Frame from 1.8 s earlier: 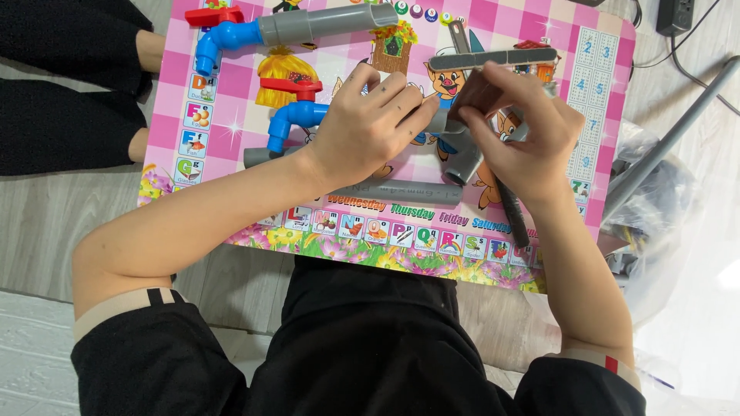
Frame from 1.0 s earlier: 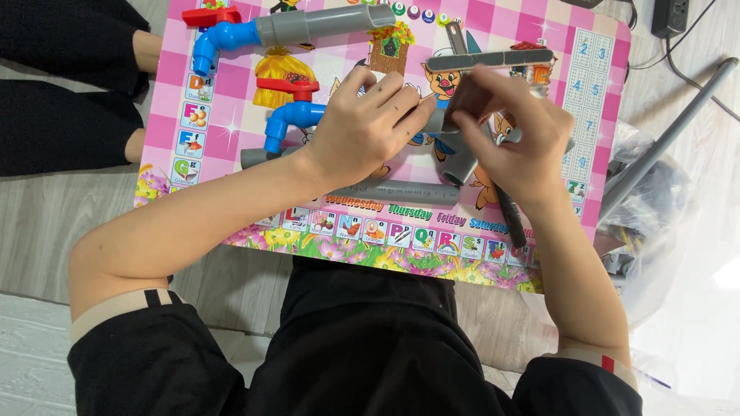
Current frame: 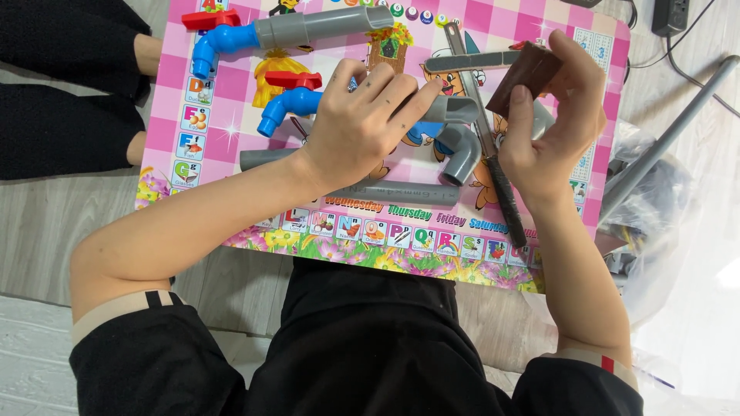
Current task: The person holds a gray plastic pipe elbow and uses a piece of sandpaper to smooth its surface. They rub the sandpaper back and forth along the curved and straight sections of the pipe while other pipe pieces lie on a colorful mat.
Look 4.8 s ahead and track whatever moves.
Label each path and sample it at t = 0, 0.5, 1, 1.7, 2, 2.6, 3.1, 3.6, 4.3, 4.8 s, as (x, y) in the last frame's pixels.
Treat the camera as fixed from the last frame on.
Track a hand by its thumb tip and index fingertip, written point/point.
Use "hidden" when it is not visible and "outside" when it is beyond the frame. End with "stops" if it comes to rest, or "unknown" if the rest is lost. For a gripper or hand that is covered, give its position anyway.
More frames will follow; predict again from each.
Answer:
folded brown sandpaper: (523, 80) (502, 73) (488, 88) (501, 88) (486, 83) (489, 88) (497, 89) (482, 94) (498, 81) (487, 91)
right hand: (522, 95)/(553, 40) (477, 110)/(500, 60) (470, 111)/(496, 73) (479, 107)/(505, 90) (466, 108)/(483, 98) (467, 113)/(487, 108) (469, 111)/(498, 117) (459, 117)/(483, 118) (471, 105)/(499, 109) (464, 109)/(494, 116)

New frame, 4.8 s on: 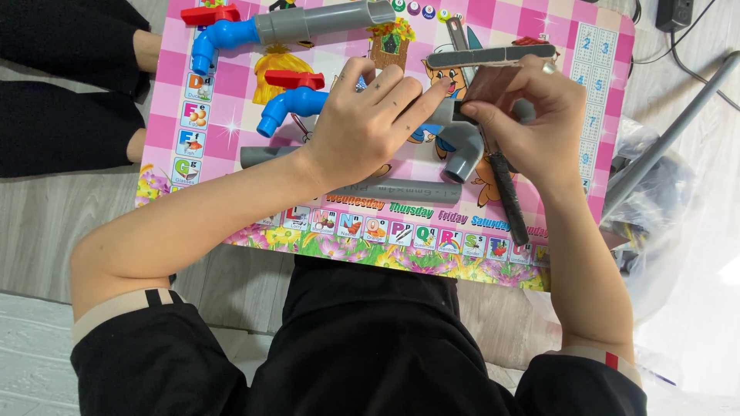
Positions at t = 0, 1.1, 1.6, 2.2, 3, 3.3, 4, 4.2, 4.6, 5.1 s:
folded brown sandpaper: (488, 88) (484, 87) (486, 89) (495, 84) (512, 74) (543, 68) (538, 59) (516, 59) (508, 58) (528, 49)
right hand: (465, 107)/(495, 113) (461, 109)/(483, 108) (463, 111)/(482, 111) (464, 103)/(474, 99) (476, 92)/(492, 82) (505, 86)/(519, 82) (517, 87)/(516, 69) (499, 83)/(501, 67) (491, 84)/(492, 69) (510, 72)/(510, 62)

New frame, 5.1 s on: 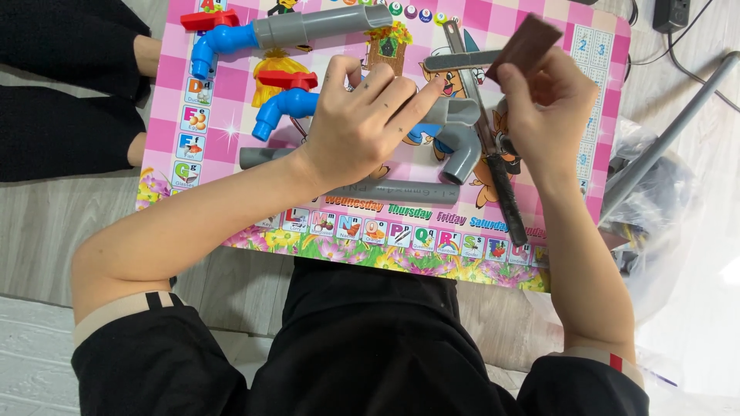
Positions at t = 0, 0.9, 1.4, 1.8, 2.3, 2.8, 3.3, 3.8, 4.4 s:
folded brown sandpaper: (525, 49) (503, 69) (558, 49) (550, 57) (523, 63) (518, 84) (564, 61) (546, 66) (511, 86)
left hand: (413, 94)/(440, 74) (411, 90)/(442, 69) (407, 93)/(452, 72) (434, 109)/(451, 69) (433, 101)/(449, 67) (438, 114)/(456, 77) (437, 115)/(455, 76) (434, 111)/(453, 71) (437, 121)/(452, 81)
right hand: (507, 71)/(507, 61) (483, 99)/(485, 79) (529, 72)/(536, 61) (521, 79)/(529, 65) (493, 93)/(504, 75) (478, 111)/(501, 100) (522, 80)/(523, 69) (506, 97)/(519, 90) (481, 108)/(494, 103)

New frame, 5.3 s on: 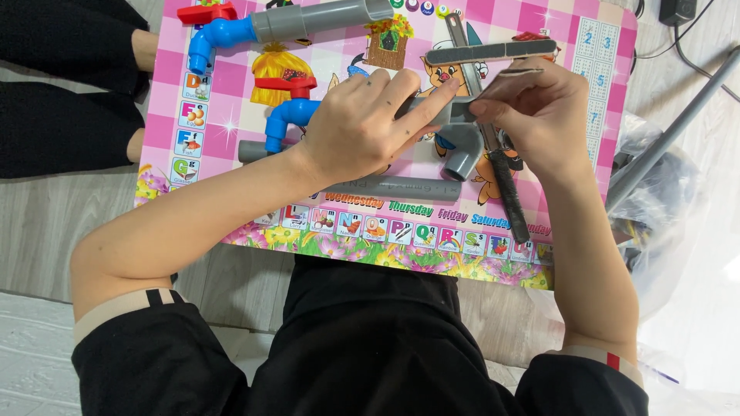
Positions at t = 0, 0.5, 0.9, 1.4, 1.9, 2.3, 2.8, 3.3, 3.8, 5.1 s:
folded brown sandpaper: (505, 88) (545, 68) (502, 93) (508, 100) (525, 73) (487, 101) (593, 43) (575, 38) (559, 68) (523, 116)
left hand: (436, 114)/(451, 75) (435, 113)/(451, 71) (433, 121)/(447, 81) (436, 124)/(450, 83) (434, 122)/(448, 84) (434, 125)/(449, 84) (440, 118)/(456, 87) (430, 105)/(454, 92) (423, 101)/(450, 96) (421, 96)/(447, 85)
right hand: (477, 112)/(493, 103) (501, 101)/(524, 100) (477, 113)/(487, 104) (477, 120)/(499, 115) (493, 103)/(508, 69) (468, 118)/(480, 110) (545, 67)/(564, 45) (536, 69)/(556, 55) (517, 88)/(521, 74) (482, 120)/(504, 112)

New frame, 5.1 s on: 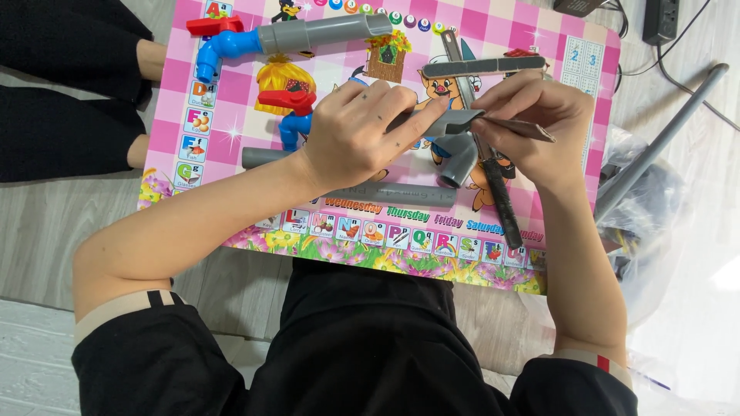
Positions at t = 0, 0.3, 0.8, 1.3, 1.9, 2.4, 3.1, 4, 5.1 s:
folded brown sandpaper: (517, 127) (523, 118) (529, 126) (544, 108) (545, 107) (522, 113) (522, 114) (522, 125) (486, 122)
left hand: (419, 107)/(444, 97) (422, 106)/(442, 99) (430, 120)/(443, 91) (428, 129)/(447, 98) (433, 124)/(447, 99) (426, 113)/(446, 99) stops
right hand: (477, 130)/(499, 123) (480, 120)/(501, 115) (480, 127)/(504, 123) (495, 115)/(530, 109) (498, 117)/(528, 108) (478, 124)/(517, 112) (480, 126)/(517, 115) (477, 141)/(509, 136) (456, 133)/(488, 125)

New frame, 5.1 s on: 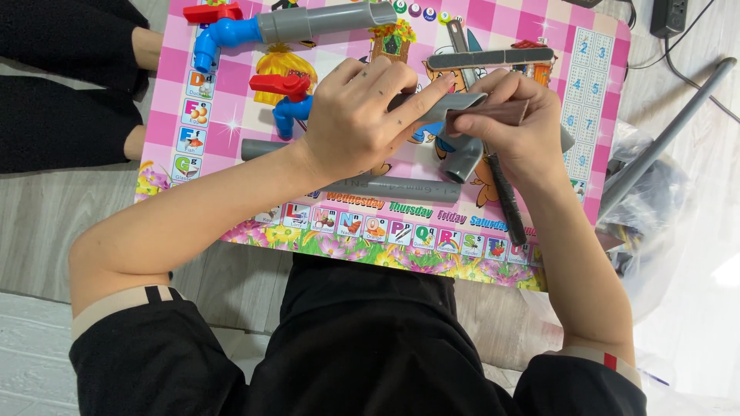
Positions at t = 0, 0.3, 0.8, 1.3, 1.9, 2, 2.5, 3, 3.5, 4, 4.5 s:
gray pipe with blue faucet and red handle: (301, 107) (301, 108) (300, 105) (301, 105) (301, 103) (302, 102) (305, 101) (305, 101) (308, 100) (306, 87) (301, 109)
folded brown sandpaper: (493, 114) (499, 110) (528, 115) (510, 112) (515, 116) (521, 118) (519, 120) (519, 121) (510, 137) (541, 114) (465, 130)
left hand: (429, 103)/(447, 80) (429, 102)/(451, 82) (430, 97)/(455, 71) (428, 98)/(457, 78) (431, 112)/(452, 80) (431, 112)/(449, 82) (431, 115)/(455, 82) (436, 118)/(451, 74) (434, 111)/(440, 52) (437, 101)/(443, 57) (431, 103)/(421, 64)
right hand: (462, 125)/(494, 117) (468, 122)/(501, 114) (494, 128)/(530, 113) (480, 117)/(516, 109) (482, 123)/(521, 118) (486, 122)/(530, 116) (482, 126)/(527, 119) (483, 125)/(526, 117) (478, 149)/(511, 137) (511, 102)/(550, 106) (461, 114)/(457, 112)

